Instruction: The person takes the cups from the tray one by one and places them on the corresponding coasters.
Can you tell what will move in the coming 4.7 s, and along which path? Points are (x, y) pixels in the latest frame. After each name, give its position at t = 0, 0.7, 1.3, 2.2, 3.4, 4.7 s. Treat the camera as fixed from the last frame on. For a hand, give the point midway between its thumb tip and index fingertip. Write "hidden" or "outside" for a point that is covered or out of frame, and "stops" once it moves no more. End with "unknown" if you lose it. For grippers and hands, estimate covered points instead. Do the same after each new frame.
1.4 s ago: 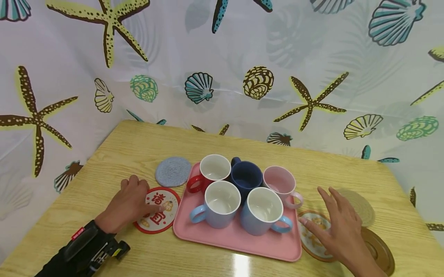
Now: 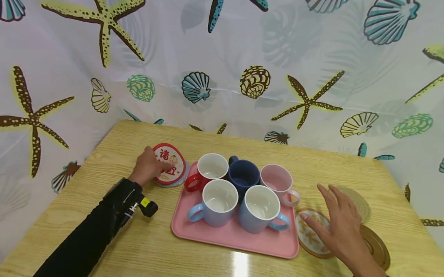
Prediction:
red-rimmed printed coaster: (166, 164) (159, 183) (156, 192) (152, 202) (170, 166) (172, 169)
light blue woven coaster: (176, 178) (166, 194) (164, 202) (161, 211) (158, 206) (158, 206)
left hand: (168, 159) (159, 177) (156, 186) (152, 195) (163, 159) (165, 161)
right hand: (308, 198) (306, 199) (307, 200) (305, 199) (306, 200) (318, 197)

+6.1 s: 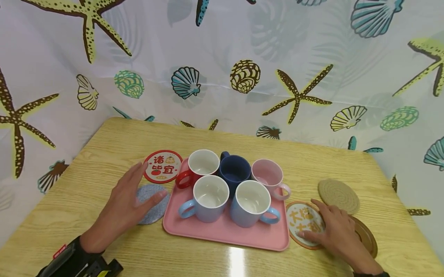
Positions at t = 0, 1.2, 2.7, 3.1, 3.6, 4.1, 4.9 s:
orange-rimmed printed coaster: (307, 225) (351, 192) (314, 203) (313, 208) (312, 214) (313, 219) (331, 193)
tan woven coaster: (339, 197) (339, 197) (310, 207) (309, 211) (308, 218) (308, 223) (308, 224)
right hand: (302, 211) (357, 187) (317, 191) (315, 195) (313, 200) (312, 204) (334, 185)

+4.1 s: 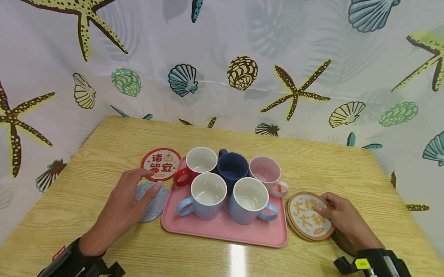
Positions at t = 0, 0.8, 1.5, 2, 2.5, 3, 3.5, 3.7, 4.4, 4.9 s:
light blue woven coaster: (148, 202) (148, 202) (148, 202) (148, 202) (148, 202) (148, 202) (148, 202) (148, 202) (147, 204) (143, 190)
orange-rimmed printed coaster: (311, 216) (329, 190) (332, 189) (336, 187) (335, 190) stops
left hand: (162, 177) (161, 178) (163, 178) (165, 178) (163, 175) (159, 173) (154, 184) (155, 191) (153, 191) (144, 171)
right hand: (310, 201) (333, 182) (336, 182) (342, 180) (349, 178) (337, 175) (315, 180) (308, 183) (297, 189) (294, 185)

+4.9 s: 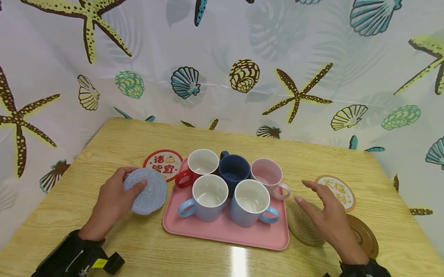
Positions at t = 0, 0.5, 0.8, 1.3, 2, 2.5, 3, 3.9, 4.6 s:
light blue woven coaster: (145, 191) (171, 196) (197, 201) (216, 204) (235, 211) (295, 178) (310, 178) (306, 181) (301, 183)
left hand: (147, 172) (171, 175) (194, 181) (211, 186) (224, 193) (185, 181) (169, 195) stops
right hand: (296, 187) (280, 185) (270, 187) (257, 189) (251, 195) (307, 172) (320, 173) (315, 175) (311, 177)

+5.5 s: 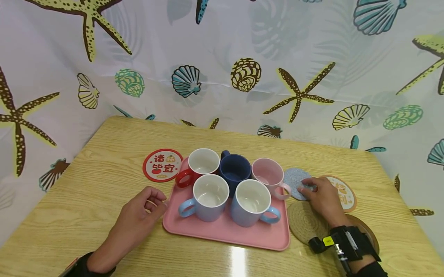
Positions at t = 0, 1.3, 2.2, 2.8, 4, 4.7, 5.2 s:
red-rimmed printed coaster: (163, 165) (163, 165) (163, 166) (158, 156) (245, 184) (313, 176) (312, 177)
light blue woven coaster: (298, 184) (295, 188) (303, 197) stops
left hand: (170, 197) (162, 194) (156, 171) (146, 154) (217, 185) (179, 191) (175, 191)
right hand: (298, 182) (304, 187) (300, 181) (302, 177) (261, 175) (324, 172) (322, 172)

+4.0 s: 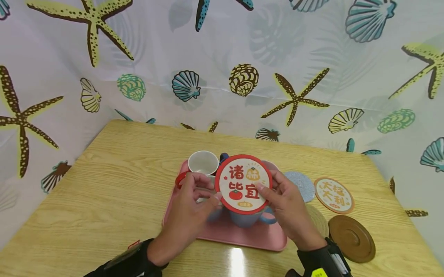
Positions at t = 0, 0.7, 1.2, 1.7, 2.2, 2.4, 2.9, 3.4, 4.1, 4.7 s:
red-rimmed printed coaster: (243, 185) (309, 177) (308, 177) (308, 180) (289, 189) (279, 191) (270, 194) stops
pink tray with five mugs: (226, 206) (226, 206) (226, 206) (213, 204) (198, 201) (193, 201) stops
left hand: (216, 185) (178, 192) (175, 192) (162, 192) (146, 189) (142, 189) stops
right hand: (258, 175) (320, 173) (318, 173) (317, 176) (298, 181) (290, 182) (278, 183) (283, 183) stops

